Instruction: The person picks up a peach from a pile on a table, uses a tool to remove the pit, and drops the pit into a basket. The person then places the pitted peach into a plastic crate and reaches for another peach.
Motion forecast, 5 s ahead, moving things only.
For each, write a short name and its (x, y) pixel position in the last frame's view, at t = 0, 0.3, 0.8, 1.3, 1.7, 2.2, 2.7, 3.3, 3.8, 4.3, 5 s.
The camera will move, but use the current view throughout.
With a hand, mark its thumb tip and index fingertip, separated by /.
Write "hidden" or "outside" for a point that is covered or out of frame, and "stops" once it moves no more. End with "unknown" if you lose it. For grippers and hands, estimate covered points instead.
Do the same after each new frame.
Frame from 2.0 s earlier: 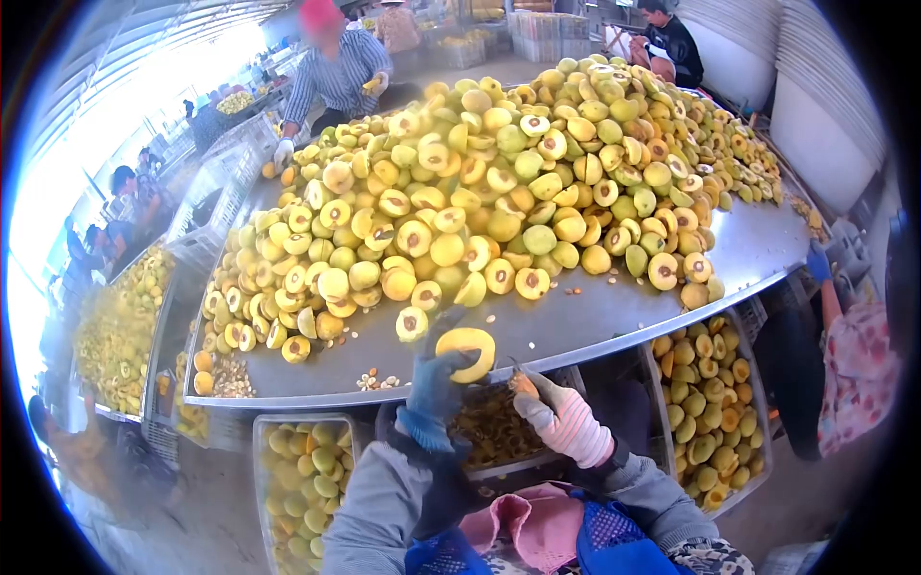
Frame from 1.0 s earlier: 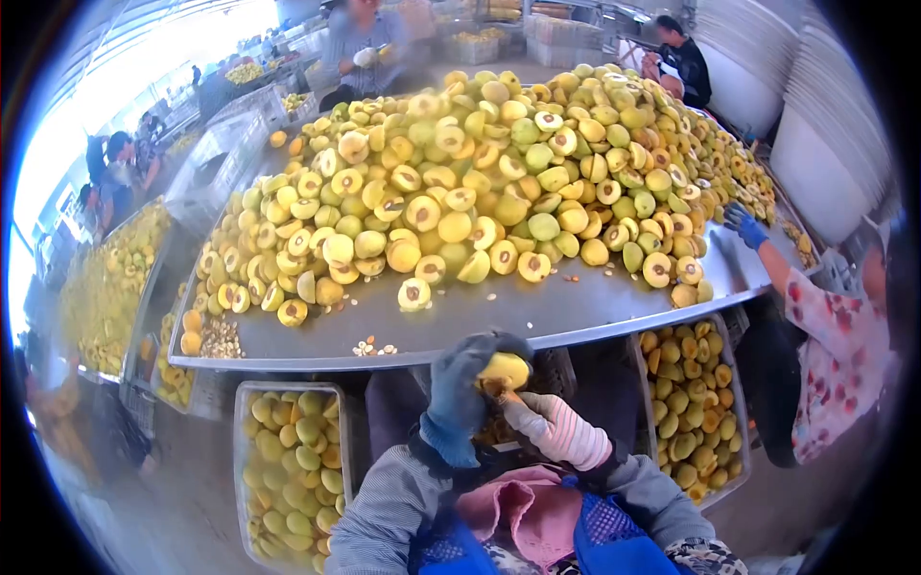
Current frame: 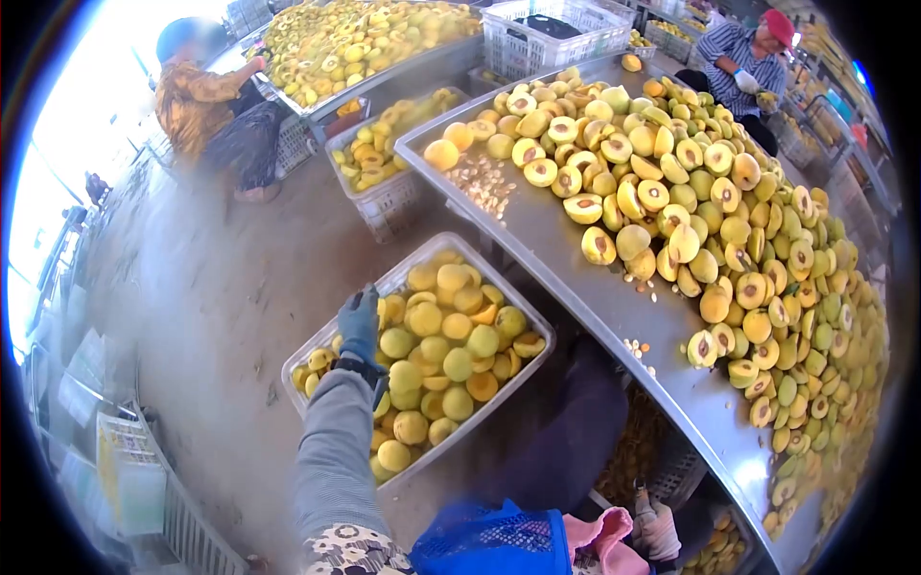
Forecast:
pitting tool with wooden handle: (642, 500) (637, 494) (642, 497) (660, 509) (697, 519) (716, 508) (704, 507) (701, 522) (680, 527) (651, 503) (646, 497)
pale green peach half: (702, 348) (702, 348) (702, 348) (713, 371) (723, 392) (722, 482) (711, 493) (722, 510) (709, 529) hidden hidden
pale green peach half: (722, 339) (722, 339) (722, 339) (722, 339) (722, 339) (722, 339) (722, 339) (722, 339) (722, 339) (722, 339) (720, 366)
left hand: (372, 294)/(370, 293) (415, 296)/(398, 287) (474, 256)/(470, 250) (713, 378)/(709, 351) (738, 385)/(736, 373) (731, 494)/(752, 467) (733, 492)/(743, 466) (747, 494)/(741, 503) (733, 508)/(730, 523) (512, 396)/(503, 361) (729, 379)/(733, 354)
right hand: (635, 509)/(637, 509) (636, 491)/(629, 511) (638, 500)/(637, 498) (651, 522)/(662, 497) (687, 533)/(702, 507) (705, 525)/(727, 494) (694, 522)/(709, 499) (694, 532)/(674, 537) (672, 532)/(656, 526) (648, 512)/(649, 503) (644, 509)/(646, 499)

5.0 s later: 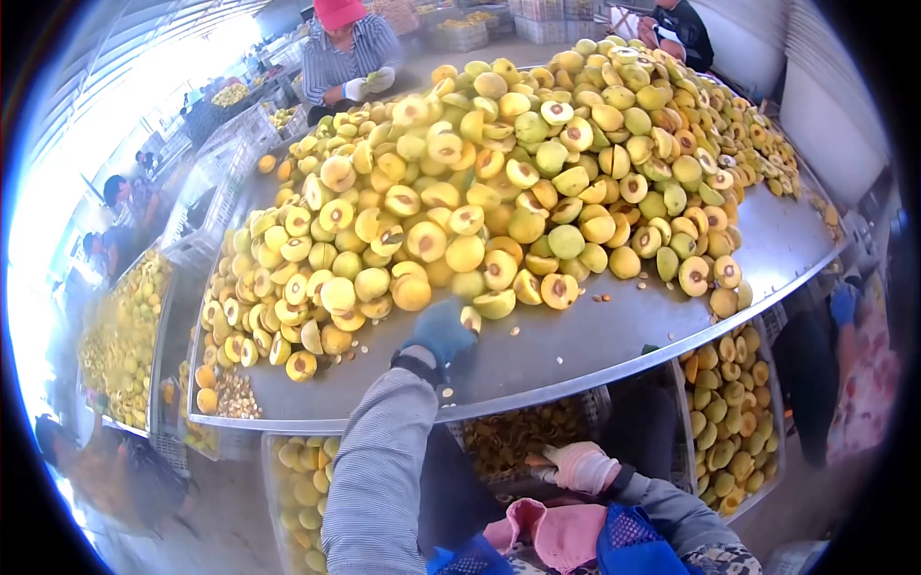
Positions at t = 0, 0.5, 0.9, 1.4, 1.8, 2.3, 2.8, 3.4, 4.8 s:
pitting tool with wooden handle: (535, 460) (542, 421) (551, 438) (543, 465) (532, 480) (539, 471) (541, 474) (554, 459) (565, 444)
pale green peach half: (469, 319) (498, 400) (531, 430) (537, 448) (477, 438) (318, 561) hidden hidden hidden
left hand: (473, 327)/(461, 304) (519, 394)/(510, 365) (560, 427)/(531, 390) (520, 420)/(559, 420) (431, 417)/(462, 417) (301, 552)/(310, 545) (361, 539)/(347, 528) (412, 349)/(404, 335) (542, 278)/(530, 247)
right hand: (538, 473)/(545, 456) (544, 444)/(542, 407) (551, 459)/(548, 428) (550, 479)/(532, 483) (538, 485)/(542, 499) (536, 477)/(541, 471) (535, 481)/(542, 473) (552, 469)/(557, 459) (565, 452)/(566, 445)

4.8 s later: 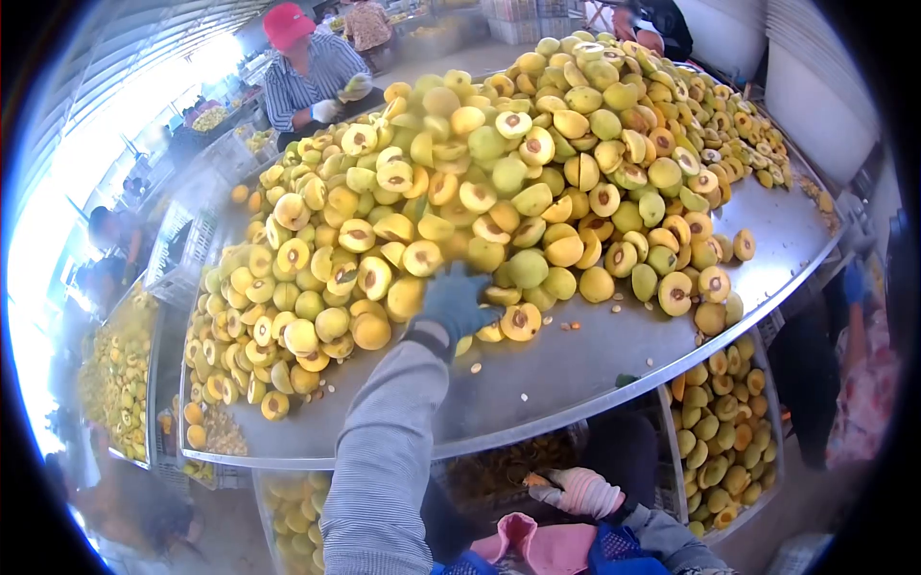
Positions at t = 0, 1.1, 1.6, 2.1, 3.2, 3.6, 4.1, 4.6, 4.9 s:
pitting tool with wooden handle: (534, 480) (533, 481) (492, 512) (488, 522) (506, 529) (512, 501) (508, 513) (506, 526) (526, 512)
orange-yellow peach half: hidden (475, 357) (425, 502) (450, 522) (402, 556) outside hidden hidden hidden
left hand: (500, 312)/(488, 278) (475, 365)/(477, 328) (432, 498)/(408, 468) (434, 522)/(433, 493) (391, 552)/(416, 549) outside outside outside outside
right hand: (531, 490)/(537, 479) (529, 493)/(532, 479) (489, 538)/(493, 493) (480, 537)/(482, 523) (504, 543)/(523, 543) (512, 511)/(523, 504) (506, 523)/(513, 510) (497, 537)/(511, 523) (517, 526)/(526, 508)

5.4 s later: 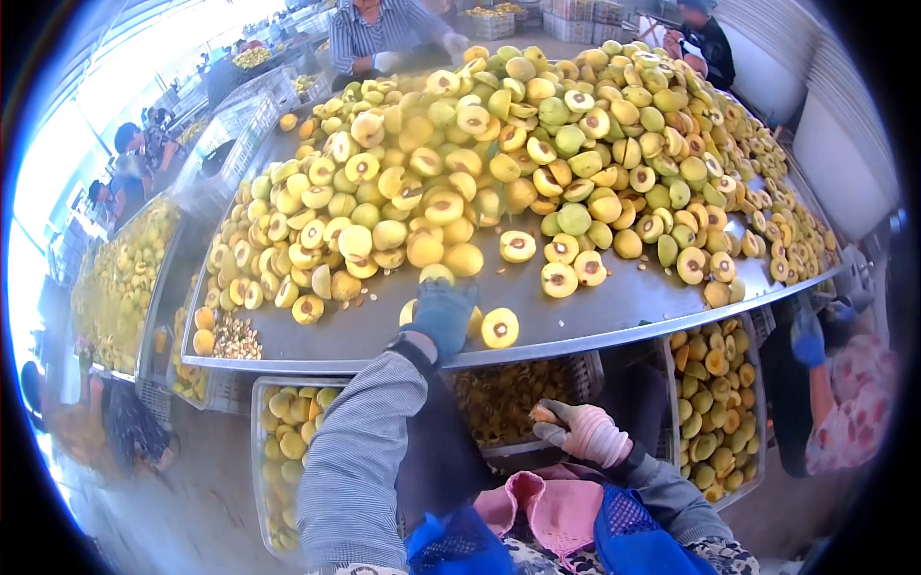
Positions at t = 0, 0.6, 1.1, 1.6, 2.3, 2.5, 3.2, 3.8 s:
pitting tool with wooden handle: (541, 414) (513, 395) (517, 416) (515, 435) (510, 436) (505, 438) (540, 429) (567, 390)
yellow peach half: (472, 321) (483, 376) (497, 395) (384, 415) hidden hidden hidden hidden
yellow peach half: (499, 328) (499, 328) (499, 328) (499, 328) (499, 328) (499, 328) (503, 323) (534, 365)
left hand: (462, 332)/(459, 306) (504, 375)/(468, 338) (490, 392)/(480, 366) (340, 401)/(365, 392) (334, 530)/(325, 526) (334, 512)/(328, 507) (506, 334)/(495, 299) (548, 376)/(529, 332)
right hand: (539, 428)/(544, 405) (513, 415)/(509, 386) (513, 428)/(506, 431) (517, 438)/(528, 457) (506, 444)/(517, 450) (508, 445)/(520, 458) (540, 447)/(542, 422) (565, 409)/(560, 379)

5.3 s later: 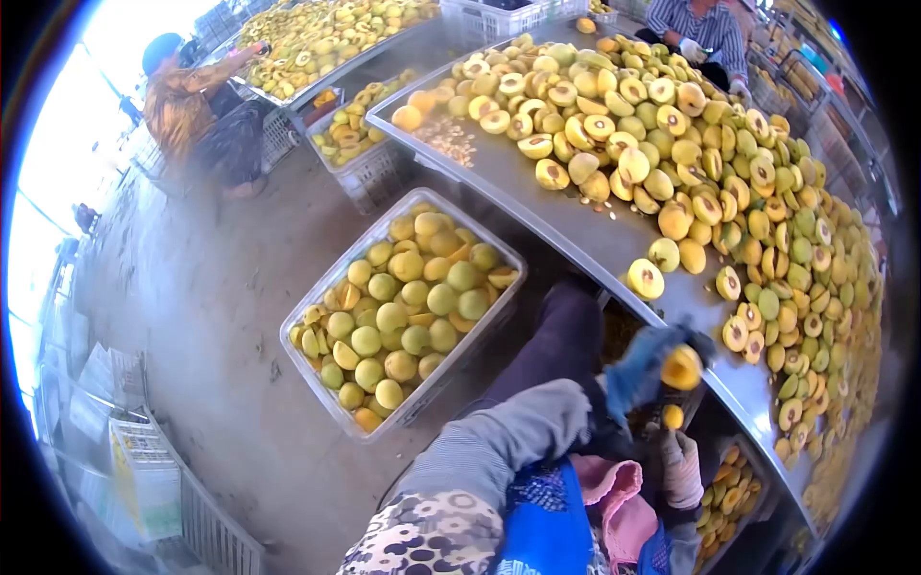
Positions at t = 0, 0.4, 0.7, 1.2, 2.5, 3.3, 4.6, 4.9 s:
pitting tool with wooden handle: (671, 434) (648, 430) (639, 422) (637, 412) (735, 385) (711, 406) (696, 425) (686, 426)
large pale yellow peach half: (645, 279) (645, 279) (645, 279) (645, 279) (687, 286) (645, 280) stops
pale green peach half: (663, 254) (663, 254) (663, 254) (663, 254) hidden (719, 381) (695, 404) (684, 409)
left hand: (685, 347)/(694, 345) (443, 239)/(442, 237) (433, 253)/(428, 247) (446, 261)/(434, 254) (732, 296)/(726, 281) (740, 398)/(747, 357) (734, 414)/(720, 382) (715, 419)/(713, 389)
right hand: (664, 431)/(651, 432) (649, 427)/(642, 446) (639, 416)/(635, 439) (638, 412)/(633, 430) (729, 398)/(729, 376) (708, 416)/(701, 397) (692, 435)/(695, 421) (681, 437)/(687, 431)

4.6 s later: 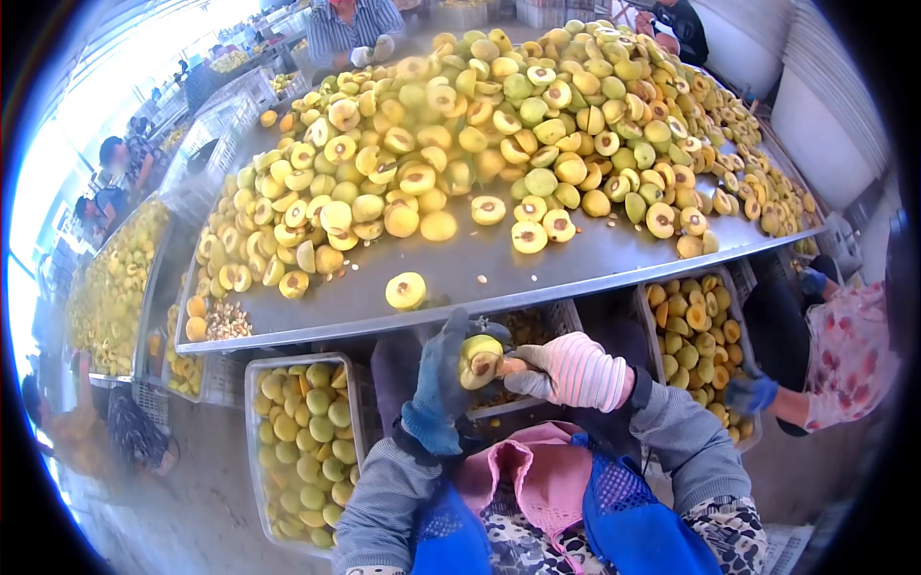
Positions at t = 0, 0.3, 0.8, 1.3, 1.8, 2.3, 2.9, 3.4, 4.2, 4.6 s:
pitting tool with wooden handle: (511, 367) (519, 366) (526, 355) (519, 387) (526, 369) (514, 368) (525, 358) (534, 348) (516, 331) (520, 352)
pale green peach half: (481, 361) (491, 365) (504, 341) (518, 369) (331, 365) hidden hidden hidden hidden hidden
yellow peach half: (439, 226) (439, 226) (439, 226) (439, 226) (439, 226) (439, 226) (439, 226) (452, 249) (489, 318) (498, 326)
left hand: (501, 346)/(486, 323) (512, 353)/(499, 327) (487, 327)/(502, 316) (519, 354)/(528, 348) (307, 368)/(309, 358) (288, 472)/(281, 466) (303, 335)/(298, 324) (457, 233)/(447, 217) (502, 307)/(484, 280) (484, 305)/(498, 293)
right hand: (508, 382)/(514, 361) (519, 381)/(530, 365) (522, 370)/(518, 371) (512, 383)/(511, 413) (519, 369)/(538, 368) (504, 371)/(521, 367) (519, 397)/(531, 395) (531, 360)/(534, 343) (513, 348)/(516, 324) (511, 362)/(512, 373)

